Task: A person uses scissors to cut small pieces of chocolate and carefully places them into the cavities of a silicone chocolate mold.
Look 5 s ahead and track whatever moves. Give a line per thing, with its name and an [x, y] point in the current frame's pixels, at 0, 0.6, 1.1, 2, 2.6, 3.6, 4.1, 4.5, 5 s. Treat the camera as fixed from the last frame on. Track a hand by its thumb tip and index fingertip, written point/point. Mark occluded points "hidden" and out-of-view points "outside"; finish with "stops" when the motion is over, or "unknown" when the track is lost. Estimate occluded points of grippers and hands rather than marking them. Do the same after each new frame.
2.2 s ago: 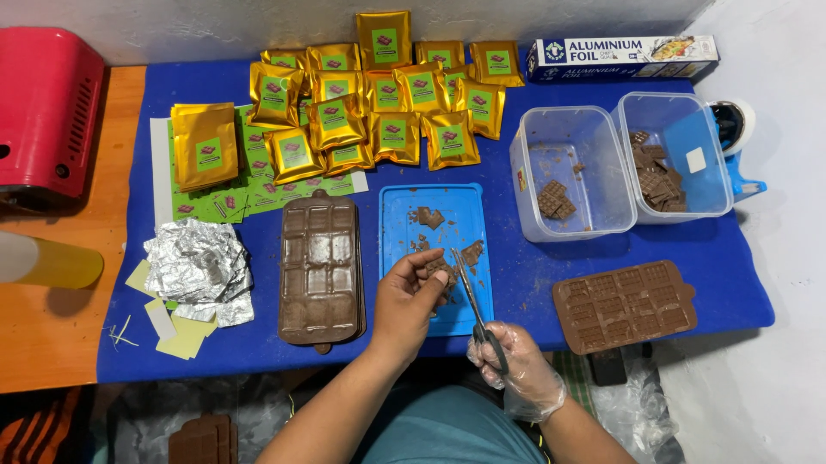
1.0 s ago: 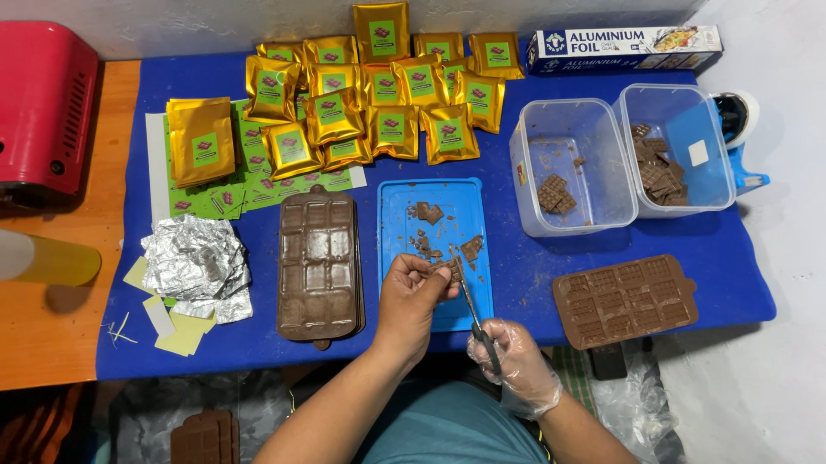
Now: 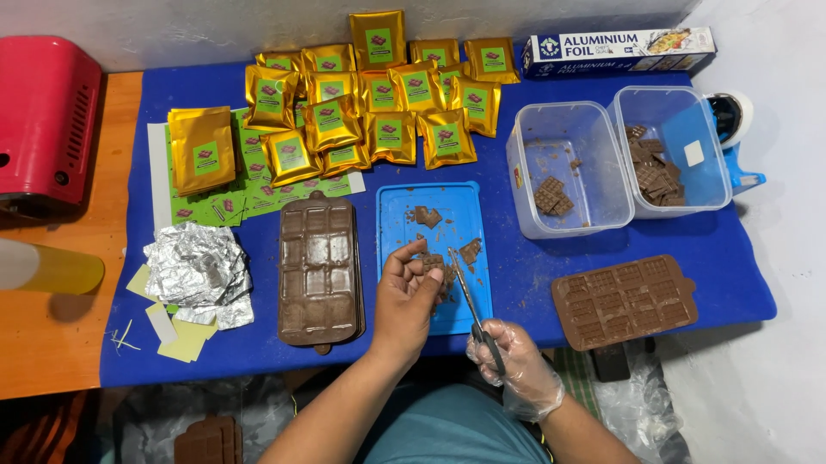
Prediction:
black-handled scissors: [478, 317] [476, 323] [474, 329] [474, 326] [472, 328] [476, 320] [489, 295] [480, 301] [481, 303]
small patterned chocolate bar: [434, 264] [442, 269] [443, 271] [430, 274] [431, 273] [427, 273] [426, 274] [427, 275] [459, 293]
left hand: [436, 272]/[424, 245] [449, 275]/[437, 263] [451, 277]/[439, 264] [434, 276]/[437, 246] [435, 274]/[435, 250] [423, 275]/[420, 250] [426, 282]/[417, 268] [411, 277]/[415, 263] [440, 292]/[444, 276]
right hand: [476, 346]/[484, 351] [475, 352]/[481, 352] [467, 349]/[484, 355] [474, 356]/[479, 356] [471, 358]/[485, 357] [473, 353]/[492, 359] [505, 332]/[518, 321] [501, 332]/[519, 331] [458, 308]/[466, 288]

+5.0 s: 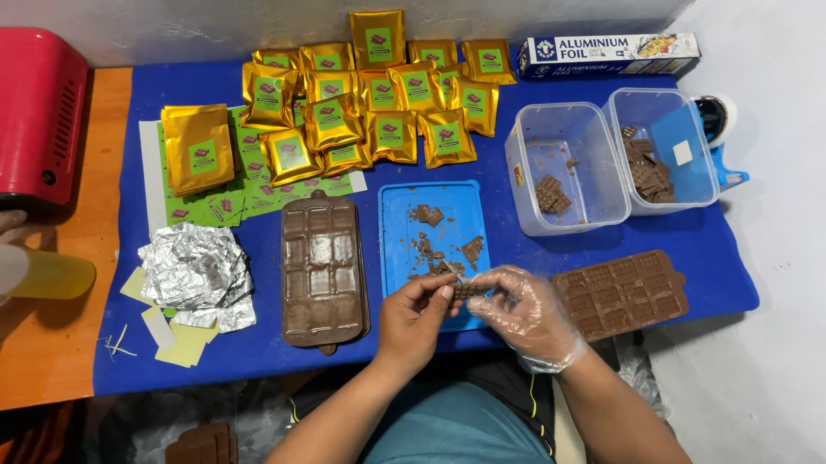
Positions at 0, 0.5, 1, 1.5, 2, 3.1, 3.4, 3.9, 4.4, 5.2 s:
black-handled scissors: [485, 300] [488, 303] [488, 303] [488, 303] [488, 303] [490, 304] [489, 302] [489, 301] [486, 317] [480, 317]
small patterned chocolate bar: [466, 290] [562, 196] [543, 200] stops
triangular chocolate fragment: [472, 249] [472, 249] [472, 249] [474, 246] [461, 268] [403, 256] [400, 258] [418, 261] [430, 262] [434, 262]
left hand: [447, 289]/[451, 274] [419, 286]/[403, 258] [416, 288]/[402, 269] [413, 289]/[398, 267] [431, 288]/[429, 266] [394, 266]/[392, 244] [396, 269]/[392, 249] [413, 269]/[408, 246] [424, 269]/[419, 248] [431, 270]/[425, 260]
right hand: [467, 306]/[473, 285] [574, 179]/[578, 195] [493, 245]/[502, 252] [474, 256]/[483, 243] [475, 259]/[473, 272] [504, 331]/[514, 321] [502, 330]/[515, 322] [502, 331]/[510, 326] [489, 347]/[497, 344] [481, 338]/[496, 346]

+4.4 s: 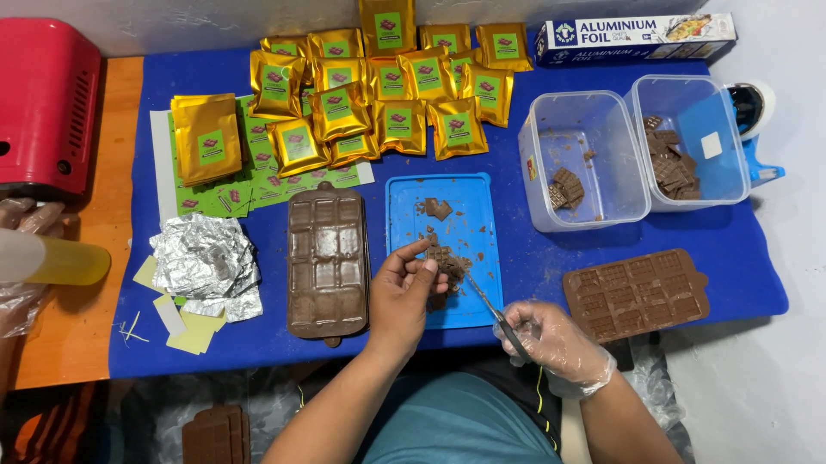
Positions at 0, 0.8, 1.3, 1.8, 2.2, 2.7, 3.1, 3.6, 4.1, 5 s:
black-handled scissors: [494, 313] [487, 313] [488, 315] [490, 316] [497, 313] [504, 311] [497, 319] [493, 320] [503, 311] [523, 301]
left hand: [430, 263]/[427, 242] [438, 264]/[433, 254] [441, 264]/[440, 247] [438, 267]/[425, 252] [436, 282]/[441, 267] [443, 307]/[433, 293] [430, 273]/[441, 257] [449, 269]/[435, 257] [450, 274]/[451, 264] [440, 216]/[431, 206]
right hand: [496, 344]/[504, 341] [488, 335]/[504, 344] [510, 335]/[512, 347] [497, 336]/[511, 342] [501, 333]/[513, 343] [506, 335]/[519, 344] [506, 346]/[520, 353] [507, 344]/[519, 351] [513, 330]/[528, 343] [537, 326]/[547, 339]

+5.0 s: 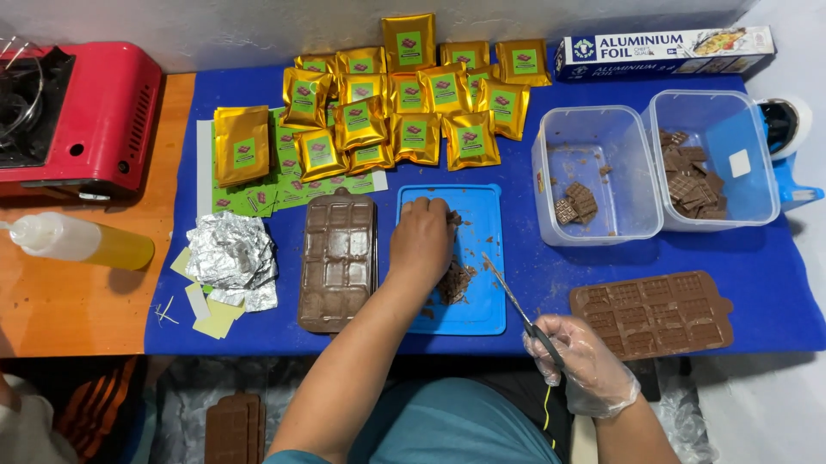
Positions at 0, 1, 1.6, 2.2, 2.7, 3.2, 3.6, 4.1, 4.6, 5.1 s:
black-handled scissors: [524, 314] [495, 318] [493, 320] [493, 321] [499, 331] [502, 325] [492, 302] [497, 300] [499, 295] [492, 300]
jagged flat chocolate fragment: [452, 219] [458, 264] [453, 264] [455, 269] [454, 275] hidden hidden hidden hidden hidden
left hand: [449, 226]/[440, 216] [463, 272]/[463, 271] [455, 275]/[454, 280] [458, 282]/[458, 285] [462, 292]/[454, 293] [445, 286]/[457, 274] [461, 298]/[467, 285] [444, 286]/[442, 260] stops
right hand: [533, 339]/[545, 354] [504, 340]/[504, 359] [498, 342]/[516, 359] [509, 341]/[508, 364] [506, 349]/[531, 363] [502, 345]/[527, 358] [500, 343]/[531, 318] [503, 335]/[535, 313] [506, 329]/[541, 311] [499, 335]/[530, 313]

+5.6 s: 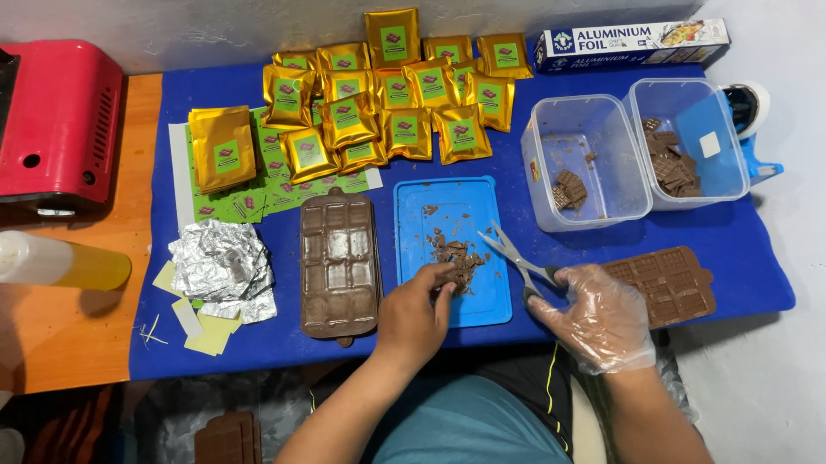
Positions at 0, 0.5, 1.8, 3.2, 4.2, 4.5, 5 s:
black-handled scissors: [523, 264] [533, 251] [563, 241] stops
glossy brown silicone chocolate mold: [339, 264] [339, 264] [339, 264] [342, 264] [384, 272] [450, 256] [510, 260]
left hand: [450, 287]/[449, 269] [434, 296]/[452, 275] [385, 261]/[341, 229] [377, 262]/[311, 221] [412, 271]/[349, 217] [453, 277]/[409, 219] [432, 259]/[419, 235]
right hand: [530, 296]/[559, 284] [553, 280]/[577, 258] [503, 281]/[503, 279] [501, 286]/[501, 284] [390, 243]/[383, 241] [469, 235]/[467, 225] [519, 242]/[510, 232]

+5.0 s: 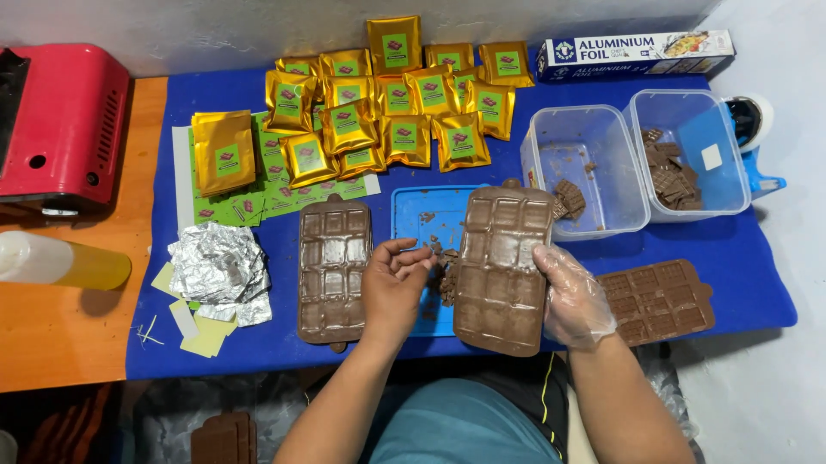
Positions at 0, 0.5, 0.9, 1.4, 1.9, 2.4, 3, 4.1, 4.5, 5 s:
glossy brown silicone chocolate mold: [503, 269] [476, 269] [461, 268] [462, 274] [461, 275] [460, 279] [460, 281] [463, 289] stops
left hand: [426, 266]/[415, 242] [425, 242]/[444, 240] [422, 240]/[436, 240] [420, 244]/[437, 251] [415, 240]/[424, 239] [416, 239]/[429, 242] [414, 243]/[430, 237] [426, 253]/[445, 253] [428, 257]/[441, 254] [429, 254]/[435, 252]
right hand: [513, 252]/[505, 241] [506, 245]/[491, 240] [481, 232]/[480, 228] [487, 234]/[486, 230] [492, 240]/[491, 239] [492, 244]/[491, 242] stops

